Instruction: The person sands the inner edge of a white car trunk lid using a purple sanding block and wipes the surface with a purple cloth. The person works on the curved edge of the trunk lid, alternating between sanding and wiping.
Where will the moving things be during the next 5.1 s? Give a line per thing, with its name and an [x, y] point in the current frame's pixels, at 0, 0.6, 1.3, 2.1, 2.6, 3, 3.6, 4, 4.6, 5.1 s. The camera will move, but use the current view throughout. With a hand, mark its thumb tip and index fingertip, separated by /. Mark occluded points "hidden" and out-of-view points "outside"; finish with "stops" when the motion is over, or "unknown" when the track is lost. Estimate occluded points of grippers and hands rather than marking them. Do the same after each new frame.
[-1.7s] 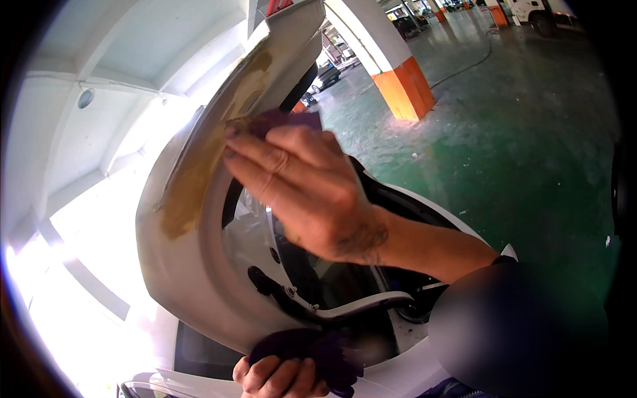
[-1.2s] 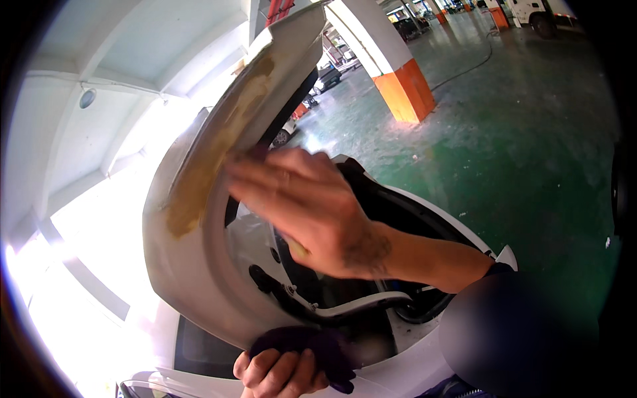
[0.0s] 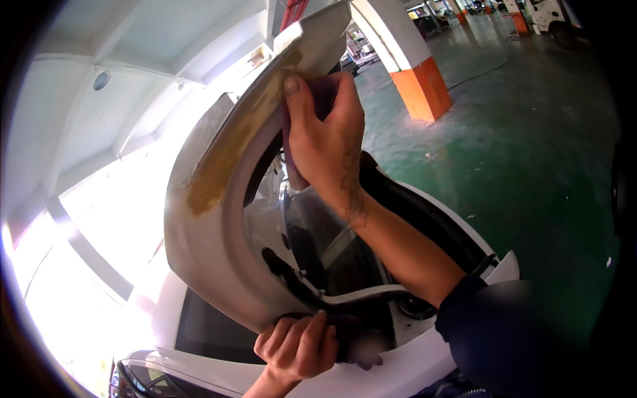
purple sandpaper sheet: [317, 99] [311, 102] [298, 130] [307, 117] [377, 188] [469, 243] [483, 229] [461, 202] [383, 273] [317, 134]
dark purple cloth: [336, 336] [326, 337] [331, 337] [330, 336] [336, 334] [254, 188] [328, 98] [299, 272] [367, 327] [374, 319]
left hand: [325, 325]/[320, 314] [327, 346]/[320, 336] [326, 348]/[320, 339] [324, 348]/[319, 339] [357, 332]/[324, 322] [234, 170]/[240, 188] [354, 90]/[362, 85] [290, 232]/[279, 242] [363, 281]/[362, 277] [368, 296]/[354, 288]
right hand: [282, 86]/[302, 84] [266, 92]/[292, 98] [266, 104]/[287, 114] [269, 103]/[291, 113] [371, 148]/[379, 160] [457, 224]/[464, 227] [479, 221]/[480, 212] [455, 207]/[455, 194] [394, 271]/[356, 270] [327, 123]/[297, 116]

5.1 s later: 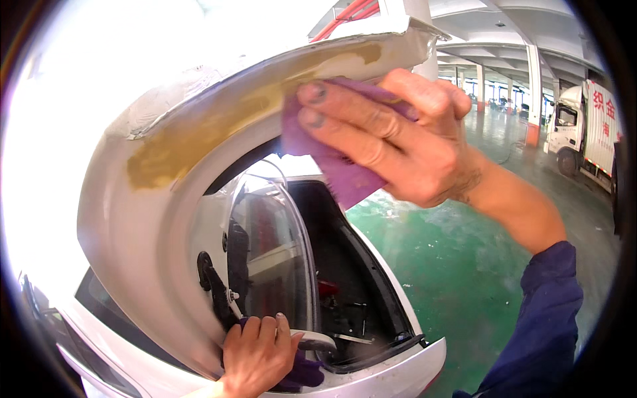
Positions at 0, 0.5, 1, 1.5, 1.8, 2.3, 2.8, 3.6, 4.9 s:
purple sandpaper sheet: [333, 154] [361, 147] [370, 154] [338, 161] [348, 170] [359, 151] [365, 160] [370, 175] [337, 136]
left hand: [295, 340]/[282, 327] [293, 348]/[281, 334] [295, 347]/[281, 337] [294, 349]/[280, 338] [294, 348]/[281, 340] [294, 348]/[280, 345] [294, 343]/[281, 337] [294, 347]/[280, 344] [288, 347]/[278, 340]
right hand: [348, 147]/[325, 120] [361, 149]/[334, 120] [368, 154]/[340, 121] [355, 160]/[325, 127] [367, 164]/[337, 127] [382, 161]/[342, 118] [384, 163]/[347, 123] [368, 170]/[343, 127] [341, 169]/[319, 119]

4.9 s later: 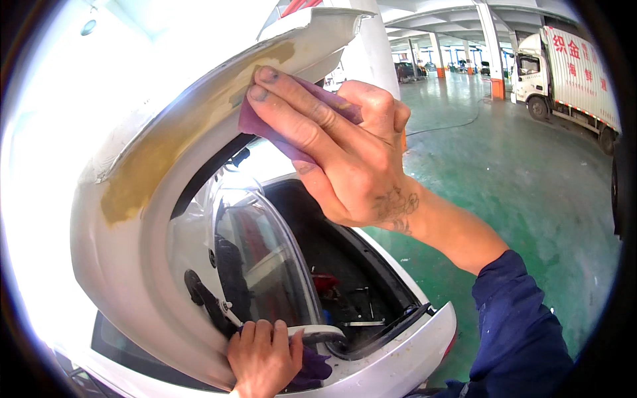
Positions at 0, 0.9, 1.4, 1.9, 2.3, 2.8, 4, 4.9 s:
purple sandpaper sheet: [279, 129] [285, 132] [300, 171] [291, 171] [284, 172] [276, 173] [266, 160] [281, 147]
left hand: [294, 344]/[282, 340] [295, 338]/[283, 332] [292, 334]/[282, 325] [293, 335]/[282, 331] stops
right hand: [292, 159]/[254, 118] [301, 161]/[262, 113] [338, 192]/[303, 114] [288, 173]/[232, 93] [285, 181]/[247, 82] [267, 168]/[246, 124] [271, 143]/[251, 107] [306, 132]/[268, 98]

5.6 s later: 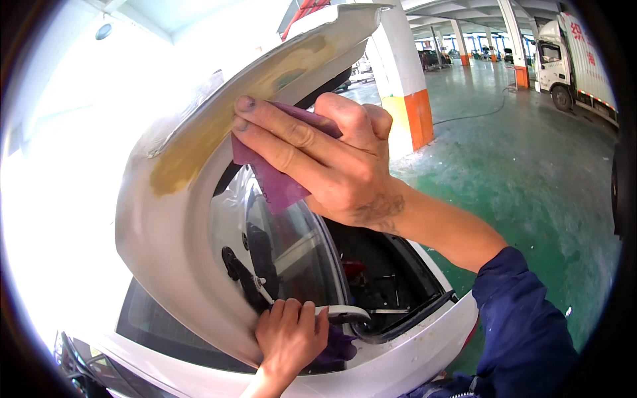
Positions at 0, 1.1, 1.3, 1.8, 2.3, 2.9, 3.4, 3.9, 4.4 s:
purple sandpaper sheet: [275, 167] [277, 164] [307, 147] [406, 181] [461, 235] [417, 265] [295, 253] [187, 238] [202, 235]
dark purple cloth: [333, 345] [333, 344] [333, 345] [300, 340] [297, 191] [224, 239] [231, 332] [244, 348] [246, 351]
left hand: [322, 312]/[310, 313] [319, 312]/[308, 310] [320, 312]/[310, 311] [266, 337]/[247, 328] [251, 137]/[269, 113] [248, 210]/[249, 203] [234, 331]/[231, 317] [238, 346]/[225, 341] [242, 347]/[224, 343]
right hand: [272, 155]/[252, 130] [280, 153]/[264, 123] [302, 137]/[289, 106] [403, 175]/[394, 150] [454, 234]/[447, 218] [409, 269]/[400, 255] [276, 246]/[277, 197] [179, 238]/[186, 177] [190, 229]/[200, 171]

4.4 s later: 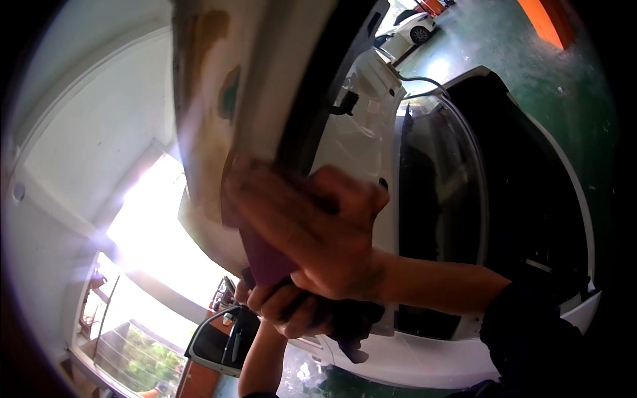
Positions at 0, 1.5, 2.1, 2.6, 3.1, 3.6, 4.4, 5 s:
purple sandpaper sheet: [264, 244] [280, 243] [281, 257] [277, 246] [310, 204] [316, 165] [330, 74] [332, 77]
dark purple cloth: [333, 316] [327, 307] [328, 310] [321, 306] [325, 304] [326, 295] stops
left hand: [334, 311]/[313, 309] [337, 309]/[324, 302] [339, 309]/[336, 301] [342, 308]/[336, 300] [342, 311]/[333, 303] [345, 311]/[330, 303] stops
right hand: [260, 235]/[246, 193] [296, 219]/[253, 187] [297, 247]/[256, 228] [294, 231]/[250, 210] [337, 203]/[253, 191] [412, 68]/[250, 74] [336, 66]/[269, 25] [311, 66]/[269, 39]

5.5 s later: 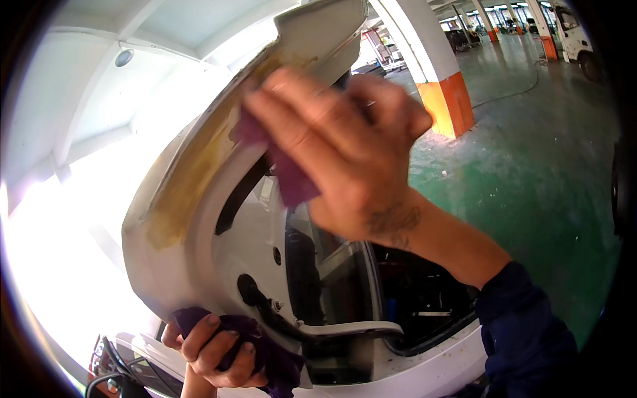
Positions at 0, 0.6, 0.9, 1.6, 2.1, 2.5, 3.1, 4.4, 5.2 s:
purple sandpaper sheet: [284, 159] [298, 146] [279, 169] [286, 162] [280, 173] [281, 164] [266, 230] [430, 278] [287, 194]
dark purple cloth: [251, 348] [253, 347] [253, 347] [251, 347] [253, 346] [252, 347] [259, 349] [276, 353] [277, 356]
left hand: [266, 365]/[251, 356] [268, 363]/[252, 353] [267, 364]/[253, 353] [266, 364]/[252, 352] [267, 366]/[250, 352] [266, 364]/[252, 349] [260, 351]/[248, 341] [251, 322]/[245, 319] [284, 341]/[289, 340]
right hand: [290, 136]/[268, 102] [306, 142]/[281, 102] [304, 147]/[274, 104] [306, 147]/[280, 101] [306, 161]/[277, 109] [302, 160]/[275, 111] [296, 213]/[256, 169] [424, 288]/[413, 267] [301, 161]/[249, 143]

